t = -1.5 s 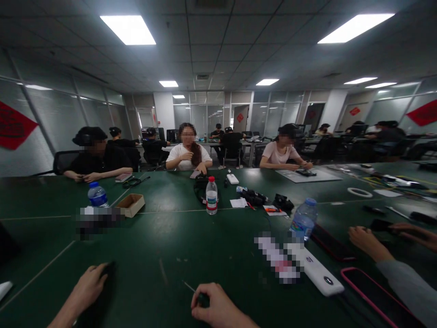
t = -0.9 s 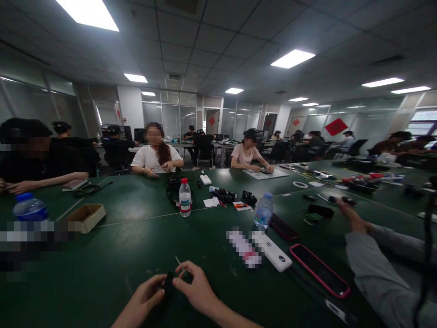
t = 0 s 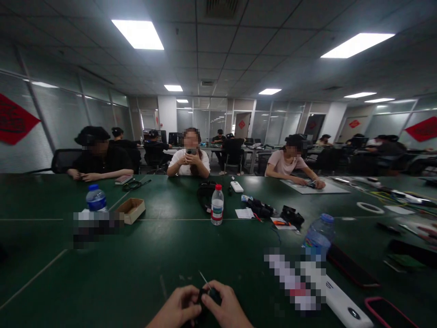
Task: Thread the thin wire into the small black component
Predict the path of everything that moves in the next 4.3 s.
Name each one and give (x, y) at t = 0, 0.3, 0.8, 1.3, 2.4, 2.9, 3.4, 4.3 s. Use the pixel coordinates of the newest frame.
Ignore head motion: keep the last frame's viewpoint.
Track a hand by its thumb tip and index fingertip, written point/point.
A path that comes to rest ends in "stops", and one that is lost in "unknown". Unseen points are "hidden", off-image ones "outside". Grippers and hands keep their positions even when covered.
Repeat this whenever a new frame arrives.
small black component: (197, 301) (191, 286) (188, 285) (185, 286) (185, 286) (186, 286) (186, 289) (186, 290)
thin metal tool with black handle: (210, 289) (213, 288) (211, 301) (209, 299) stops
left hand: (204, 307)/(203, 302) (196, 291)/(197, 283) (190, 280)/(191, 276) (192, 287)/(194, 279) (193, 286)/(192, 285) (196, 288)/(195, 289) (198, 291)/(195, 288) (195, 293)/(195, 287)
right hand: (203, 296)/(202, 295) (209, 292)/(206, 289) (211, 305)/(205, 302) (209, 301)/(205, 300) (210, 298)/(210, 303) stops

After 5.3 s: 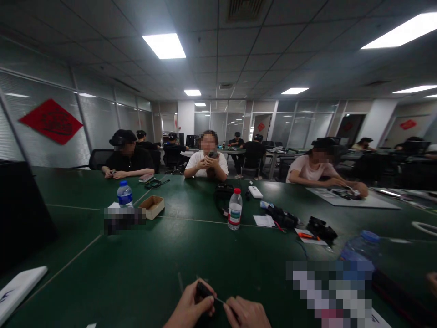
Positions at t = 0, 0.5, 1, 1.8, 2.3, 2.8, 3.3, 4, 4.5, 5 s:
thin metal tool with black handle: (227, 305) (226, 306) (226, 307) (227, 306) (241, 293) (228, 306) (230, 295) (239, 294) (238, 298) (235, 304)
left hand: (215, 295)/(213, 293) (212, 294)/(212, 293) (212, 295)/(213, 294) (209, 282)/(212, 292) unknown
right hand: (228, 304)/(228, 309) (226, 306)/(228, 310) (227, 305)/(228, 312) (227, 307)/(229, 313) (237, 291)/(233, 299) (225, 309)/(228, 319) (226, 288)/(227, 297) (234, 293)/(232, 300) (233, 295)/(232, 303) (231, 302)/(230, 309)

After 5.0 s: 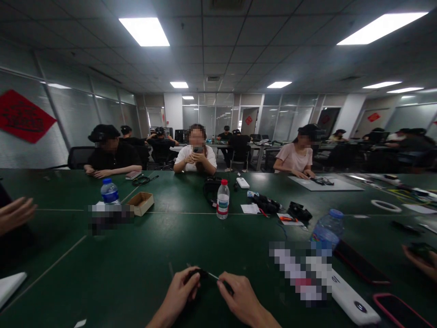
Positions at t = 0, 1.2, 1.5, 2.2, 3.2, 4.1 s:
small black component: (199, 275) (198, 270) (198, 272) (197, 270) (201, 274) (202, 288)
thin metal tool with black handle: (223, 282) (216, 280) (217, 282) (216, 280) (198, 322) (218, 288)
left hand: (200, 272)/(204, 273) (198, 270)/(202, 268) (198, 271)/(202, 267) (197, 268)/(200, 266) (201, 272)/(203, 269) (207, 283)/(208, 287)
right hand: (218, 282)/(218, 288) (217, 279)/(218, 285) (217, 280)/(218, 286) (217, 279)/(219, 285) (203, 315)/(209, 318) (214, 291)/(213, 283)

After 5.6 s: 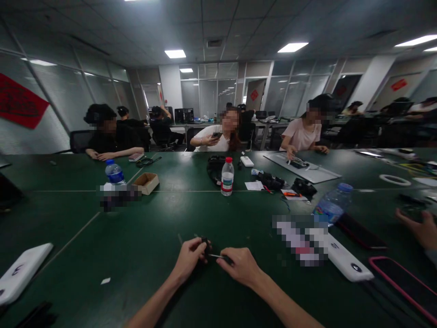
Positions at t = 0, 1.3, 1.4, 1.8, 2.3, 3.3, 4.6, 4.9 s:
thin metal tool with black handle: (223, 258) (219, 252) (219, 252) (219, 250) (221, 252) (225, 245) (218, 254) (217, 251)
left hand: (207, 242)/(210, 245) (202, 239)/(204, 234) (202, 239)/(204, 234) (203, 239)/(202, 238) (204, 239)/(202, 241) (201, 235)/(199, 239) (199, 237)/(201, 235) (199, 237)/(201, 235)
right hand: (219, 258)/(221, 259) (220, 251)/(220, 256) (219, 252)/(220, 256) (220, 251)/(220, 255) (221, 251)/(223, 258) (223, 245)/(221, 251) (219, 252)/(220, 256) (218, 251)/(219, 257)

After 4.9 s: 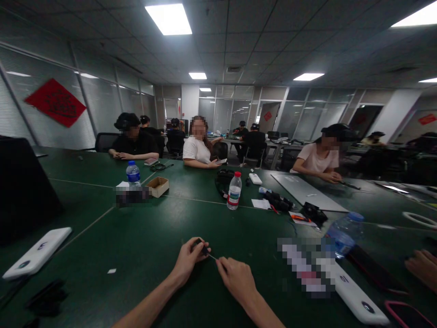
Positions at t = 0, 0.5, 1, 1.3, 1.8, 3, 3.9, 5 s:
thin metal tool with black handle: (218, 260) (218, 261) (219, 261) (221, 259) (221, 261) (226, 255) (220, 258) (222, 261)

